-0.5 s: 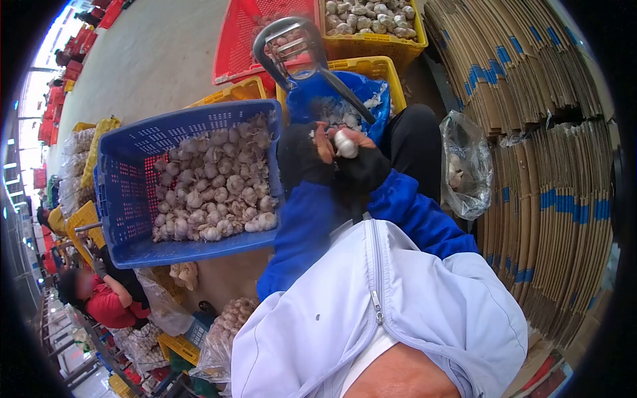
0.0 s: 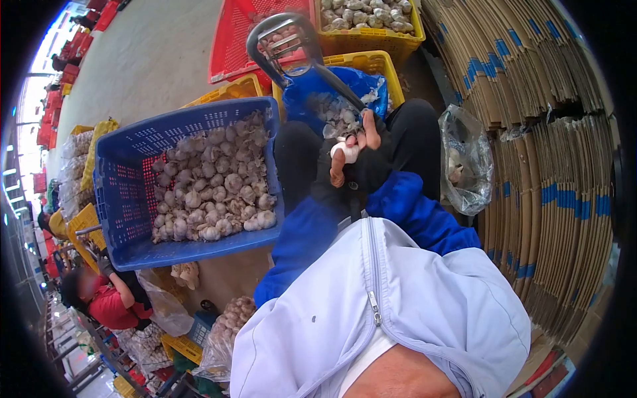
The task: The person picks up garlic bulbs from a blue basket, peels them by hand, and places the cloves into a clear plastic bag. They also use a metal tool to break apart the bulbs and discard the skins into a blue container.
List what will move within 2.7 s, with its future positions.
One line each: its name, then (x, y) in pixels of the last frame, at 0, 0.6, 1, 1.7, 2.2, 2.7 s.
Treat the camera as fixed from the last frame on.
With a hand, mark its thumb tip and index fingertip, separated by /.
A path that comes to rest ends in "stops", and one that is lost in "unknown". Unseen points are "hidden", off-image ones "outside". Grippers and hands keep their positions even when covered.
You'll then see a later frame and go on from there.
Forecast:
white garlic bulb: (345, 152) (344, 150) (464, 141) hidden hidden hidden
white garlic bulb: hidden hidden hidden (235, 169) (288, 101) (298, 88)
left hand: (340, 153)/(346, 136) (355, 161)/(341, 139) (257, 174)/(248, 171) (236, 167)/(234, 168) (295, 112)/(292, 100) (299, 93)/(301, 86)
right hand: (366, 120)/(355, 119) (343, 156)/(341, 138) (457, 139)/(464, 129) (390, 129)/(393, 113) (354, 115)/(361, 101) (359, 117)/(367, 99)

